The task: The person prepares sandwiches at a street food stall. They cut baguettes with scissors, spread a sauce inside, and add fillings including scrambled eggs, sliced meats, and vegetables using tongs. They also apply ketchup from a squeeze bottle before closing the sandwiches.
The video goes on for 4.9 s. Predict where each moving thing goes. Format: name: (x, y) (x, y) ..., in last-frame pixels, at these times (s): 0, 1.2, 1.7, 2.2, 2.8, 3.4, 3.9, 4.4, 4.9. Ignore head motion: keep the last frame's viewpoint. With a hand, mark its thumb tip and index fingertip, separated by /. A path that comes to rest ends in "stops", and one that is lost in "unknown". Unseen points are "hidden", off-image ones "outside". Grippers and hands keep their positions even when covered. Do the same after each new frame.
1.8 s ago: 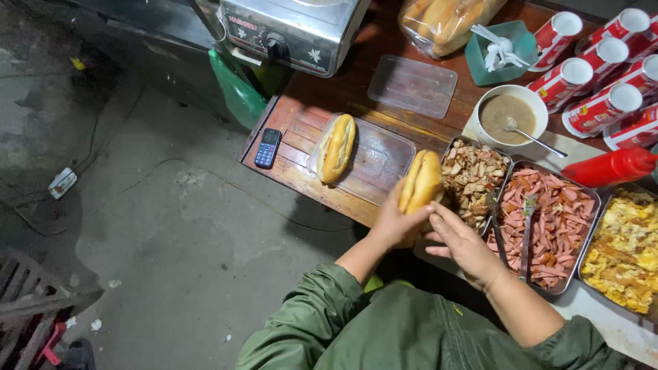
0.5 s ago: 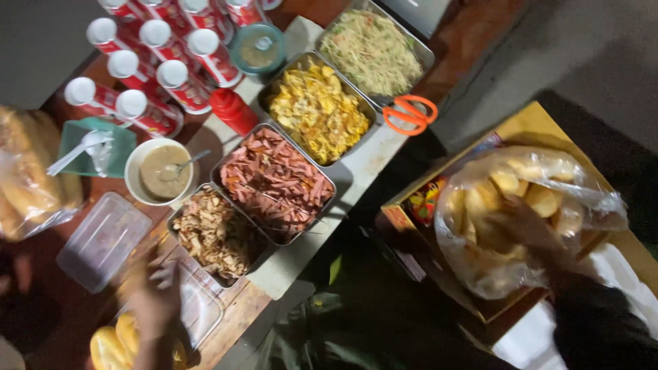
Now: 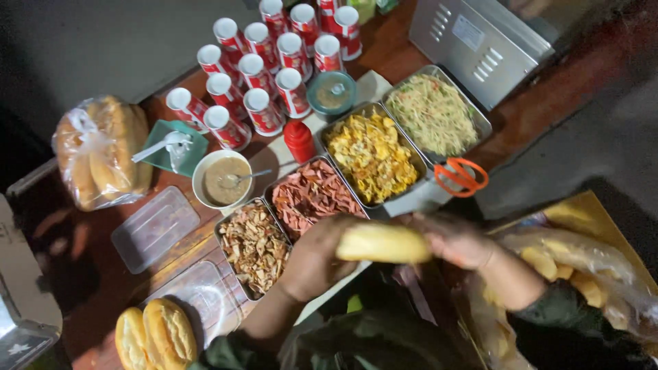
sandwich baguette: (382, 245) (163, 212) (165, 228) (212, 250) (250, 267) (224, 283) (219, 274) (173, 289) (211, 295)
orange-handled scissors: (455, 176) (298, 284) (258, 287) (268, 276) (307, 274) (449, 179) (439, 175) stops
left hand: (359, 258)/(358, 221) (139, 231)/(175, 203) (145, 252)/(162, 228) (198, 266)/(197, 236) (241, 236)/(233, 209) (166, 260)/(189, 245) (138, 271)/(183, 239) (178, 297)/(140, 278) (207, 301)/(173, 278)
right hand: (426, 238)/(414, 217) (311, 287)/(296, 306) (252, 285)/(253, 301) (258, 262)/(265, 286) (295, 260)/(305, 282) (444, 173)/(459, 167) (309, 237)/(293, 204) (214, 290)/(167, 252) (201, 290)/(165, 250)

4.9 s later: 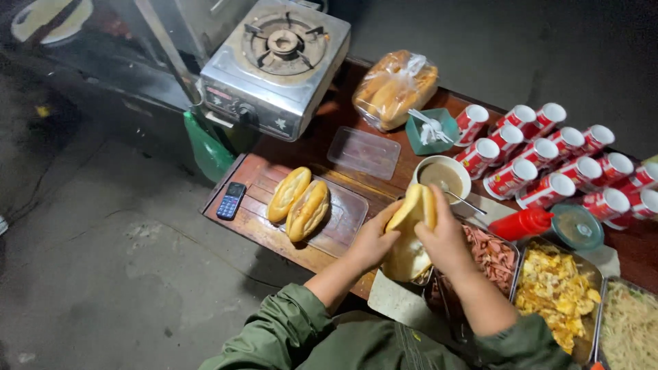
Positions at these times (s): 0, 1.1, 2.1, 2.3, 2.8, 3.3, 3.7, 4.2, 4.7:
sandwich baguette: (410, 233) (390, 215) (379, 217) (385, 216) (398, 209) (401, 201) (412, 187) (427, 189) (424, 189)
metal spoon: (463, 200) (463, 200) (463, 200) (459, 197) (454, 182) (471, 196) (479, 188) (465, 170) (454, 190)
left hand: (398, 232)/(401, 198) (393, 241)/(379, 215) (357, 201)/(380, 210) (364, 201)/(385, 210) (380, 198)/(397, 210) (384, 183)/(401, 194) (395, 173)/(411, 183) (407, 175)/(428, 185) (406, 174)/(424, 183)
right hand: (418, 225)/(431, 184) (401, 253)/(405, 208) (458, 228)/(454, 226) (479, 203)/(471, 213) (458, 187)/(458, 181) (485, 197)/(478, 196) (503, 190)/(492, 191) (484, 171)/(474, 170) (480, 190)/(470, 189)

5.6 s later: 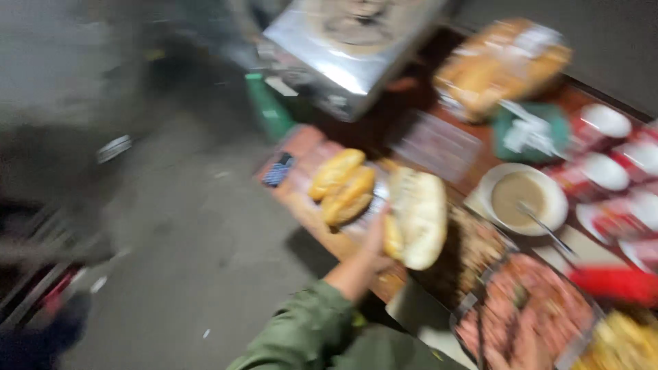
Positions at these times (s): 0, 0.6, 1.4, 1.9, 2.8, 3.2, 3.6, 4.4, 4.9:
sandwich baguette: (416, 218) (375, 246) (455, 286) (489, 303) (544, 331) (502, 303) (507, 305) (527, 296) (528, 300)
metal tongs: (502, 324) (497, 330) outside outside outside outside outside outside outside
portion of scrambled egg: hidden hidden hidden hidden (582, 317) (517, 280) (523, 281) (539, 268) (542, 278)
left hand: (397, 203)/(415, 199) (361, 222)/(383, 233) (442, 259)/(462, 272) (479, 272)/(497, 290) (531, 299)/(549, 312) (490, 279)/(509, 293) (496, 276)/(513, 295) (503, 265)/(531, 276) (508, 270)/(537, 285)

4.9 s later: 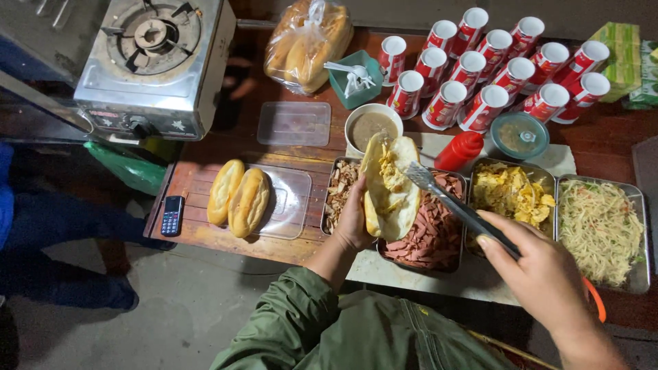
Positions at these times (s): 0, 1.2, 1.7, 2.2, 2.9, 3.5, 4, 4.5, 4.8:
sandwich baguette: (390, 188) (384, 190) (376, 191) (379, 196) (390, 196) (393, 176) (364, 181) (344, 176) (354, 173)
metal tongs: (461, 210) (481, 216) (645, 238) outside outside (461, 216) (400, 184) (373, 197) (393, 186)
portion of scrambled egg: (389, 168) (377, 163) (376, 166) (378, 170) (391, 172) (387, 151) hidden hidden hidden
portion of shredded vegetables: hidden hidden hidden hidden (655, 220) (407, 183) (362, 178) (344, 176) (354, 171)
left hand: (363, 175)/(391, 175) (360, 178)/(386, 184) (356, 178)/(375, 180) (360, 184)/(377, 186) (370, 180)/(393, 185) (366, 166)/(393, 164) (335, 176)/(360, 173) (319, 171)/(346, 165) (326, 166)/(354, 162)
right hand: (482, 243)/(479, 214) (504, 255)/(498, 227) (623, 255)/outside (640, 271)/(648, 261) outside (485, 253)/(483, 222) (436, 205)/(430, 182) (413, 223)/(407, 200) (425, 224)/(424, 197)

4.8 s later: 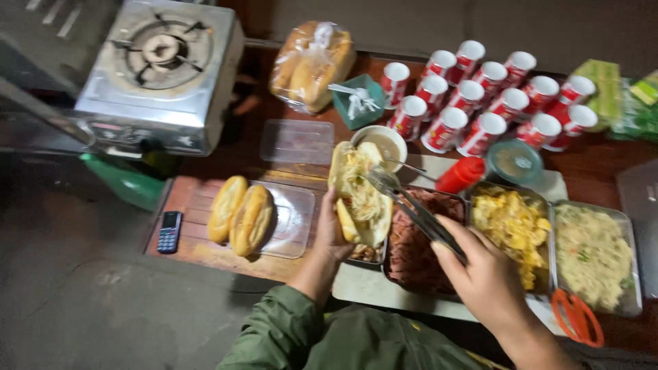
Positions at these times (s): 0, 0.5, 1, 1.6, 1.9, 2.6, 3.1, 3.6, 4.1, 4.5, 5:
sandwich baguette: (361, 193) (342, 197) (311, 211) (318, 204) (373, 187) (389, 181) (397, 188) (347, 203) (338, 205) (367, 199) (371, 203)
metal tongs: (414, 212) (450, 234) (445, 245) stops
red squeeze bottle: (460, 175) (460, 175) (447, 183) (498, 140) (557, 157) (520, 171) (534, 145) (466, 169) (451, 167) (457, 168) (457, 168)
portion of shredded vegetables: (361, 191) (341, 196) (310, 208) (317, 202) (373, 184) (389, 174) (394, 180) (343, 199) (335, 201) (364, 195) (367, 199)
left hand: (333, 186)/(360, 183) (319, 190)/(344, 189) (288, 215)/(305, 209) (293, 204)/(318, 193) (349, 182)/(373, 179) (362, 171)/(385, 171) (372, 179)/(395, 178) (324, 192)/(349, 198) (309, 196)/(338, 195) (344, 186)/(369, 186) (347, 190)/(371, 190)
right hand: (437, 248)/(435, 221) (451, 267)/(460, 249) (446, 175)/(440, 157) (507, 156)/(513, 133) (514, 202)/(529, 159) (491, 196)/(532, 155) (510, 166)/(551, 129) (460, 159)/(462, 169) (455, 159)/(469, 142) (389, 198)/(398, 185) (391, 191)/(386, 176)

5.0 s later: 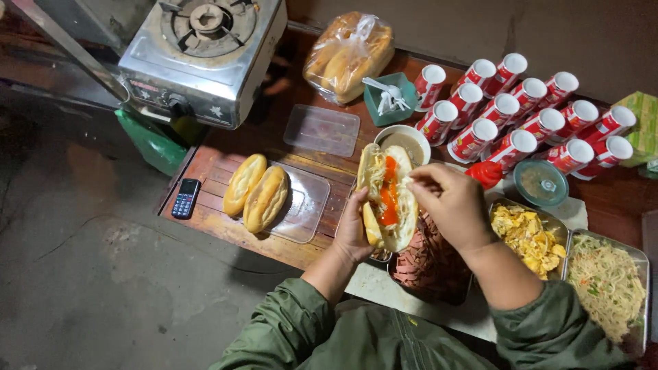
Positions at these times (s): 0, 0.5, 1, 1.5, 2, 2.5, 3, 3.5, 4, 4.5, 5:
sandwich baguette: (388, 197) (363, 205) (365, 217) (365, 221) (350, 241) (347, 248) (355, 252) (347, 247) (372, 242) (359, 237) (332, 234)
metal tongs: (456, 251) (456, 251) (453, 242) (514, 273) (475, 267) (468, 273) (439, 269) (475, 280) (433, 270) (403, 277) (456, 270)
portion of shredded vegetables: (385, 193) (359, 202) (363, 212) (362, 215) (346, 237) (343, 246) (352, 249) (343, 244) (368, 238) (354, 233) (328, 231)
portion of pink sausage strips: hidden hidden hidden hidden hidden (441, 242) (363, 225) (353, 221) (378, 215) (363, 210) (333, 208)
left hand: (366, 181)/(390, 184) (345, 191)/(360, 199) (347, 202)/(363, 211) (348, 209)/(365, 211) (331, 228)/(350, 232) (331, 238)/(351, 237) (339, 242)/(358, 242) (332, 232)/(350, 239) (356, 231)/(372, 233) (339, 229)/(358, 229) (314, 228)/(339, 221)
right hand: (412, 187)/(409, 172) (465, 236)/(471, 223) (448, 283)/(459, 267) (526, 304)/(526, 293) (481, 291)/(485, 278) (486, 300)/(483, 289) (461, 307)/(460, 287) (484, 306)/(488, 295) (459, 300)/(453, 281) (430, 309)/(425, 286) (480, 306)/(483, 289)

